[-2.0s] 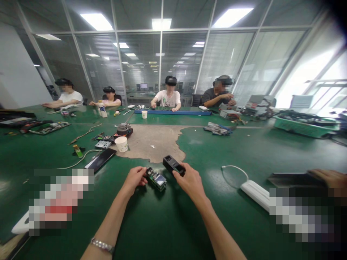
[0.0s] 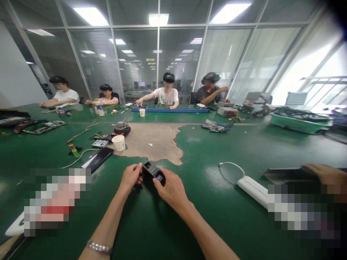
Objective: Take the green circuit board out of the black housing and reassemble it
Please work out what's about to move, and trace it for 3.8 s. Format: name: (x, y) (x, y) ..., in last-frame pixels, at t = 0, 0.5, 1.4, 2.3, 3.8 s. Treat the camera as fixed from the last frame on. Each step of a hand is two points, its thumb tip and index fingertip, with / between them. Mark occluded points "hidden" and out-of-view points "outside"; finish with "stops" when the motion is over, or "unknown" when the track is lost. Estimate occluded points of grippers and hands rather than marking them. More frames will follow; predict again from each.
black plastic housing: (153, 173) (171, 167) (154, 175) (171, 168) (151, 176)
left hand: (143, 163)/(143, 169) (149, 168)/(147, 171) (143, 169)/(145, 165) (152, 170)/(151, 169) (147, 178)/(146, 172)
right hand: (157, 179)/(158, 173) (175, 173)/(179, 170) (158, 182)/(158, 173) (176, 175)/(179, 174) (154, 183)/(154, 169)

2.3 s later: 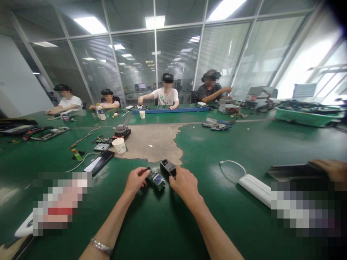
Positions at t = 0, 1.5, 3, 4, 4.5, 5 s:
black plastic housing: (168, 169) (148, 177) (163, 168) (150, 173) (147, 179) (148, 177)
green circuit board: (156, 179) hidden (151, 180) (148, 185) (149, 183) (149, 181)
left hand: (150, 171)/(149, 170) (145, 179)/(145, 173) stops
right hand: (174, 175)/(177, 174) (151, 183)/(151, 170) (166, 173)/(168, 169) (152, 180)/(153, 169) (149, 186)/(151, 174) (150, 184)/(152, 180)

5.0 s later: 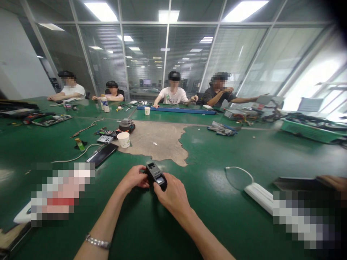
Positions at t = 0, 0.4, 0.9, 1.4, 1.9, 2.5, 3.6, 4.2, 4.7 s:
black plastic housing: (156, 176) (173, 167) (173, 167) (159, 171) (155, 177) (156, 174) (166, 171) (159, 175) (159, 179)
right hand: (159, 183)/(160, 180) (176, 173)/(179, 171) (175, 173)/(179, 175) (162, 179)/(165, 175) (157, 185)/(162, 182) (160, 178)/(162, 177) (170, 176)/(171, 173) (162, 181)/(163, 170) (159, 186)/(162, 181)

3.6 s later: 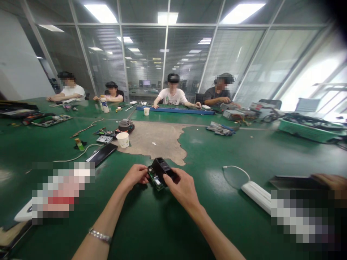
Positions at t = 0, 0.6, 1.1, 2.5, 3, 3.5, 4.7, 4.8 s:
black plastic housing: (164, 170) (157, 173) (157, 177) (170, 170) (156, 172) (154, 173) (157, 172) (159, 168)
right hand: (168, 174)/(168, 171) (160, 179)/(161, 169) (157, 184)/(160, 179) (171, 177)/(175, 178) (159, 177)/(160, 173) (157, 180)/(158, 175) (159, 179)/(161, 173) (162, 175)/(163, 169)

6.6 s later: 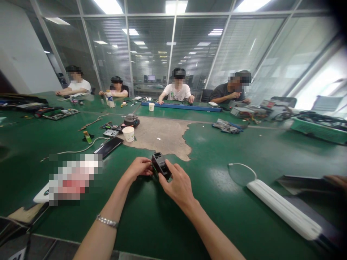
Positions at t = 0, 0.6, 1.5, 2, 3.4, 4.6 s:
black plastic housing: (160, 165) (160, 170) (175, 165) (173, 160) (159, 170) (173, 166)
right hand: (163, 174)/(165, 160) (161, 177)/(164, 163) (178, 172)/(179, 171) (176, 167)/(178, 162) (161, 177)/(163, 172) (176, 173)/(179, 170)

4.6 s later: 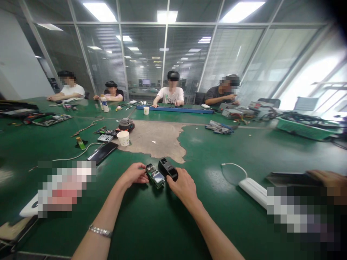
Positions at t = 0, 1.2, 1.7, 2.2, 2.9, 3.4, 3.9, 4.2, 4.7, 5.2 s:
black plastic housing: (168, 169) (153, 172) (155, 175) (154, 172) (167, 166) (167, 168) (159, 169) (156, 170) (154, 175) (155, 176)
left hand: (150, 171)/(148, 169) (143, 166)/(143, 166) (144, 169)/(146, 169) (146, 169)/(146, 169) (146, 171)/(147, 171) (148, 169)/(147, 171) (149, 168)/(147, 171) (149, 168)/(148, 172) (144, 162)/(144, 167) (148, 166)/(145, 170)
right hand: (171, 176)/(174, 173) (156, 180)/(159, 174) (155, 183)/(162, 174) (156, 180)/(161, 180) (169, 172)/(172, 174) (169, 175)/(173, 169) (162, 174)/(164, 171) (159, 176)/(161, 173) (157, 182)/(160, 180) (156, 183)/(160, 180)

